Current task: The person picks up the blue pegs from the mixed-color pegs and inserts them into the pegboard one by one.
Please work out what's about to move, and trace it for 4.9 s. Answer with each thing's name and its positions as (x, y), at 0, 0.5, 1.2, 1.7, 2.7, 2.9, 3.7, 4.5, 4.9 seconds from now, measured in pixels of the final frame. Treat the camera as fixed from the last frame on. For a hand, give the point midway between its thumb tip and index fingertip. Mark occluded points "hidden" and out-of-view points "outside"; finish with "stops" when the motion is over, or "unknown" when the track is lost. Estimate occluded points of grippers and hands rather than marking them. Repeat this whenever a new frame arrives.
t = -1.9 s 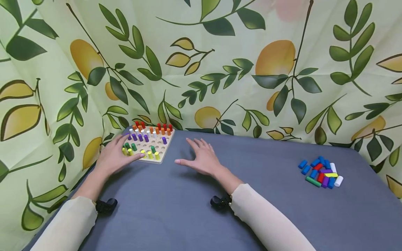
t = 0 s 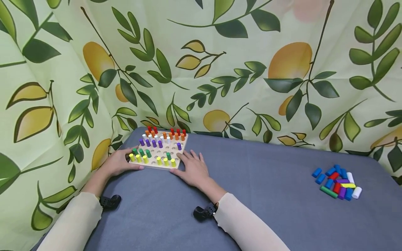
wooden pegboard with colored pegs: (158, 149) (172, 153) (195, 156) (208, 160) (250, 163) (257, 163) (256, 162) stops
left hand: (140, 157) (151, 162) (176, 165) (187, 169) (230, 172) (236, 173) (236, 171) unknown

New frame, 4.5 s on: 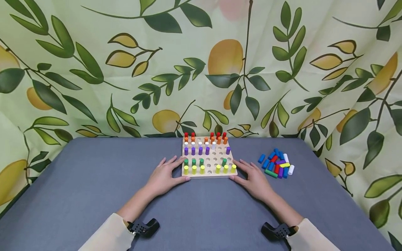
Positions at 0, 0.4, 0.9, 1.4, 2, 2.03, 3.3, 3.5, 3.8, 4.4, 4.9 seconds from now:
blue peg: (261, 158) (261, 158) (261, 158) (261, 158) (259, 161) (259, 161) (256, 157) (255, 156) (250, 153) (240, 151) (237, 156)
right hand: (234, 170) (235, 170) (247, 163) (260, 158) (260, 161) (259, 161) (259, 158) (258, 155) (254, 151) (246, 147) (241, 151)

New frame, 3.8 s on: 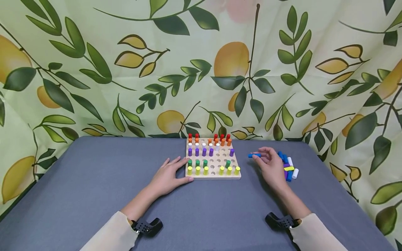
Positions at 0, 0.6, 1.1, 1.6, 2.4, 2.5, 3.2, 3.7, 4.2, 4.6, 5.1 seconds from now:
blue peg: (254, 155) (244, 153) (241, 158) (237, 157) (234, 159) stops
right hand: (258, 154) (250, 149) (244, 153) (244, 152) (238, 156) (238, 156) (238, 157) (260, 155) (273, 156) (271, 162) (264, 163)

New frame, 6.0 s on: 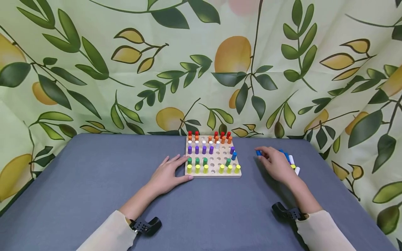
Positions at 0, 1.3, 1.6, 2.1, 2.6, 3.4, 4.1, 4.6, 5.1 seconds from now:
blue peg: (259, 153) (226, 151) (226, 152) (227, 155) stops
right hand: (260, 154) (230, 148) (229, 149) (229, 152) (229, 153) (229, 154) stops

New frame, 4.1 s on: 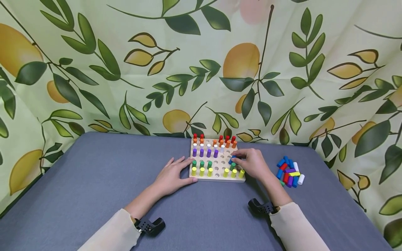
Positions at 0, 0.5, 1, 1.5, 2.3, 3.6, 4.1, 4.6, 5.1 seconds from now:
blue peg: (281, 163) (281, 163) (281, 163) (281, 163) (281, 163) (270, 161) (266, 160) stops
right hand: (234, 159) (234, 158) (232, 160) (236, 156) (281, 152) (270, 161) (267, 160) (269, 154) (268, 153)

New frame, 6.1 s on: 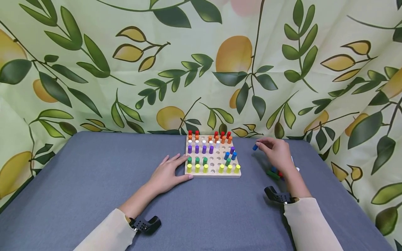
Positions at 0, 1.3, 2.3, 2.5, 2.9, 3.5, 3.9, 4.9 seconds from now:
blue peg: (256, 147) (219, 154) stops
right hand: (259, 143) (221, 151) (219, 152) stops

